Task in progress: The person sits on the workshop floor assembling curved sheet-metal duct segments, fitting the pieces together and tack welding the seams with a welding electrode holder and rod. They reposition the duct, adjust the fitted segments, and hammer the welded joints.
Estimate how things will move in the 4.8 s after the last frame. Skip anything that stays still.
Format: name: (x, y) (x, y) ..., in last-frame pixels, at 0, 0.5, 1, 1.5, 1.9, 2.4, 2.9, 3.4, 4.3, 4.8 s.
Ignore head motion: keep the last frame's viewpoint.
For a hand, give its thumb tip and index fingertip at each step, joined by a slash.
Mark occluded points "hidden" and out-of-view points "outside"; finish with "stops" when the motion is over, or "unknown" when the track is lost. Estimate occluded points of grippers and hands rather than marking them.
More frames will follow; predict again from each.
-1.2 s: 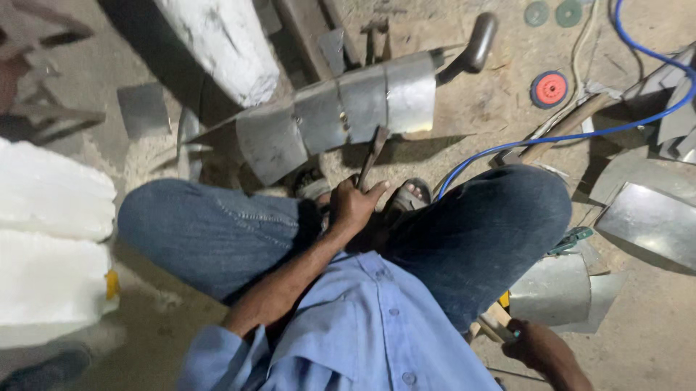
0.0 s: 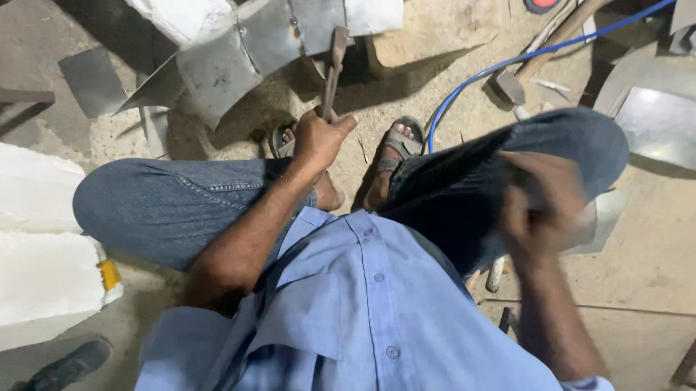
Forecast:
curved welded sheet-metal duct: (261, 38) (305, 63) (350, 115) (320, 86) (301, 54) (300, 52) (299, 55) (298, 56) (285, 61) (283, 62)
metal pliers: (333, 74) (373, 103) (381, 108) (389, 114) (366, 93) (365, 90) (365, 92) (364, 93) (343, 97) (346, 103)
wooden-handled hammer: outside outside outside outside (494, 5) (664, 15) outside (464, 26) (436, 24) (433, 30)
left hand: (353, 120)/(336, 132) (380, 127)/(362, 133) (402, 153)/(389, 157) (387, 138)/(370, 136) (382, 122)/(361, 133) (384, 122)/(361, 129) (384, 125)/(363, 141) (382, 122)/(359, 136) (344, 125)/(328, 99) (343, 129)/(328, 104)
right hand: (503, 175)/(505, 162) outside outside outside (516, 87)/(522, 79) (510, 92)/(543, 21) (501, 70)/(502, 11) (481, 101)/(505, 64) (401, 50)/(424, 35) (399, 53)/(419, 37)

